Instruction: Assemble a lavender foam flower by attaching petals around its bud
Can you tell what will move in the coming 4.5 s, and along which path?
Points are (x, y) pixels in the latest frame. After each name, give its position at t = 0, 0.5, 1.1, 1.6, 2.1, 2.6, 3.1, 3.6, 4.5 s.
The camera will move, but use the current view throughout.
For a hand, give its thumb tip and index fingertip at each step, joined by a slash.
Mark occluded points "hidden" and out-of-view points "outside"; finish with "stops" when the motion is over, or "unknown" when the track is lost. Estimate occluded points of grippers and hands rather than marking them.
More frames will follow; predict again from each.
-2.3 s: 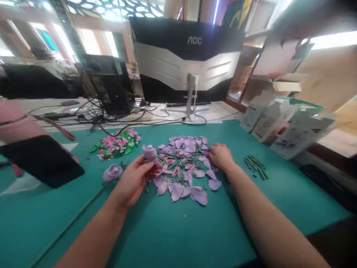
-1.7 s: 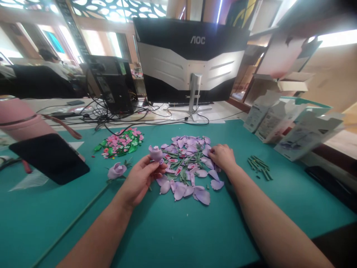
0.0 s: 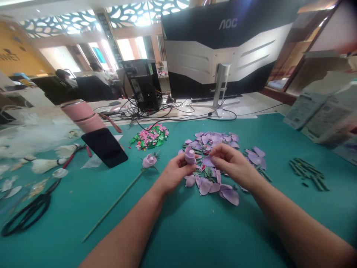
lavender foam flower bud: (190, 156) (195, 160) (197, 162) (199, 163) (192, 159) (193, 162) (195, 163) (195, 164) (185, 153)
lavender foam petal: (208, 161) (207, 163) (207, 165) (206, 166) (202, 161) (203, 162) (202, 163) (202, 164) (192, 153)
left hand: (200, 166)/(199, 158) (205, 170)/(203, 161) (205, 170)/(205, 162) (205, 170)/(206, 164) (203, 169)/(201, 160) (202, 169)/(201, 160) (202, 167)/(203, 159) (202, 168)/(203, 159) (196, 163)/(193, 157)
right hand: (211, 160)/(211, 157) (210, 162)/(213, 160) (210, 163)/(212, 162) (209, 163)/(212, 164) (207, 167)/(203, 156) (205, 166)/(201, 157) (203, 168)/(198, 158) (202, 170)/(197, 159) (211, 157)/(207, 150)

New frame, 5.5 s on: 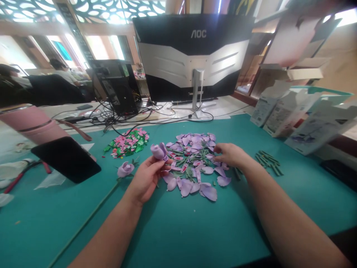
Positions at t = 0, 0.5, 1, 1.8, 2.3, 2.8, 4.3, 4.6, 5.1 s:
lavender foam flower bud: (158, 152) (160, 153) (163, 154) (165, 155) (166, 154) (165, 154) (160, 151) stops
lavender foam petal: (211, 157) (211, 156) (196, 153) (178, 164) (178, 165) (177, 165) (172, 164) stops
right hand: (215, 158)/(215, 154) (215, 156)/(213, 156) (196, 155)/(199, 154) (185, 168)/(183, 171) (184, 168)/(182, 172) (185, 169)/(182, 174) (195, 152)/(191, 155) (218, 138)/(214, 138) (210, 148)/(210, 149)

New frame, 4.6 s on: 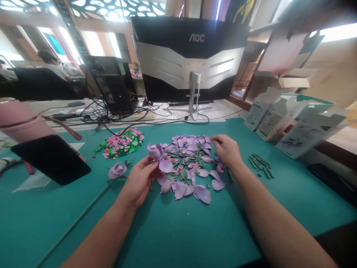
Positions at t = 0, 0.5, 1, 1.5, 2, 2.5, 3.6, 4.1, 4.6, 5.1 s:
lavender foam flower bud: (155, 152) (156, 154) (157, 154) (157, 154) (159, 156) (160, 158) (167, 161) (170, 164) (171, 165) (167, 158)
lavender foam petal: (166, 166) (167, 167) (167, 169) (167, 169) (169, 173) (168, 176) (173, 180) (173, 181) (173, 182) (171, 177)
lavender foam petal: hidden hidden (206, 143) (189, 153) (185, 159) (179, 165) (177, 169) (178, 170) (179, 171) (176, 165)
left hand: (162, 161)/(162, 156) (163, 162)/(163, 157) (164, 163)/(164, 157) (164, 163)/(165, 157) (166, 164)/(166, 160) (168, 164)/(168, 163) (171, 166)/(172, 159) (172, 167)/(173, 159) (171, 168)/(173, 159) (169, 165)/(170, 159)
right hand: (213, 140)/(210, 141) (205, 150)/(206, 152) (206, 147)/(204, 148) (193, 154)/(188, 155) (187, 158)/(186, 161) (180, 164)/(180, 161) (178, 164)/(182, 163) (177, 165)/(182, 164) (177, 165)/(183, 164) (181, 164)/(178, 162)

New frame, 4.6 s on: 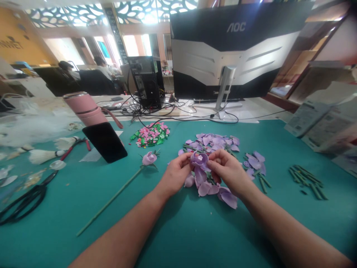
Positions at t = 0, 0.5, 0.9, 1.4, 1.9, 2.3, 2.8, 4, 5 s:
lavender foam flower bud: (199, 160) (195, 152) (197, 148) (197, 151) (195, 147) (191, 143) (192, 145) stops
lavender foam petal: (200, 176) (198, 172) (194, 165) (187, 166) (182, 159) (177, 153) (176, 155) stops
lavender foam petal: (207, 167) (205, 160) (203, 158) hidden hidden hidden hidden hidden hidden
lavender foam petal: hidden hidden hidden hidden hidden hidden (247, 156) (239, 146) (202, 165)
left hand: (200, 163)/(201, 155) (197, 160)/(197, 154) (198, 162)/(195, 151) (197, 165)/(194, 153) (196, 158)/(192, 149) (192, 154)/(188, 153) (192, 155)/(189, 147) (192, 158)/(191, 152) (192, 157)/(191, 153)
right hand: (205, 161)/(211, 161) (210, 161)/(206, 158) (205, 162)/(206, 160) (201, 167)/(204, 166) (207, 163)/(205, 159) (267, 142)/(261, 141) (249, 152)/(250, 155) (239, 145)/(238, 149) (202, 164)/(203, 163)

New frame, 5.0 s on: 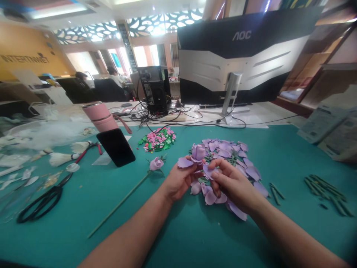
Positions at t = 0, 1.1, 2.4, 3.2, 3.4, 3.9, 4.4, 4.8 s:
lavender foam flower bud: (199, 153) (201, 155) (202, 155) (203, 155) (202, 154) (205, 156) (209, 160) (206, 156)
lavender foam petal: (185, 162) (187, 165) (187, 164) (187, 165) (186, 165) (189, 160) (194, 169) (189, 163)
lavender foam petal: (210, 172) (208, 173) (209, 172) (210, 173) (208, 172) (207, 172) (213, 179) (207, 175)
left hand: (199, 164)/(198, 159) (203, 165)/(199, 158) (204, 165)/(200, 159) (204, 166)/(201, 159) (202, 165)/(199, 157) (204, 165)/(201, 156) (208, 172)/(202, 160) (203, 165)/(198, 157)
right hand: (210, 171)/(211, 170) (208, 174)/(211, 172) (208, 173)/(212, 171) (208, 174)/(211, 172) (208, 171)/(209, 168) (207, 172)/(212, 171) (216, 175)/(215, 177) (256, 144)/(253, 147)

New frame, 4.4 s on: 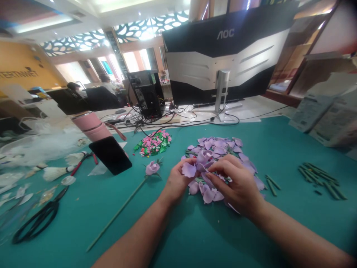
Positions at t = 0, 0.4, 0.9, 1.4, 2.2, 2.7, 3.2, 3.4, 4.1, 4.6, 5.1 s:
lavender foam flower bud: (203, 160) (199, 156) (196, 153) (193, 154) (192, 153) (194, 155) (196, 156) (197, 157) (199, 160) (199, 157) (198, 155)
lavender foam petal: (189, 170) (183, 165) (179, 159) (177, 157) (176, 157) (177, 160) (178, 164) (179, 165) (180, 168) (180, 162) (180, 157)
lavender foam petal: (207, 179) (202, 174) (199, 174) (193, 174) (192, 175) (196, 177) (197, 181) (197, 181) (200, 184) (198, 181) (194, 177)
lavender foam petal: hidden hidden (244, 156) (237, 147) (207, 167) stops
left hand: (202, 172)/(197, 161) (196, 165)/(192, 158) (194, 164)/(192, 159) (190, 163)/(191, 161) (188, 165)/(189, 160) (191, 165)/(192, 160) (193, 169)/(193, 159) (193, 168)/(193, 159) (193, 167)/(190, 162) (194, 167)/(194, 160) (193, 165)/(192, 159)
right hand: (209, 174)/(209, 176) (246, 139)/(245, 142) (243, 154)/(247, 157) (240, 146)/(244, 149) (210, 165)/(208, 163) (209, 164)/(208, 164) (209, 165)/(209, 164) (209, 165)/(209, 165) (208, 166)/(211, 166) (209, 162)/(209, 165) (203, 176)/(205, 171)

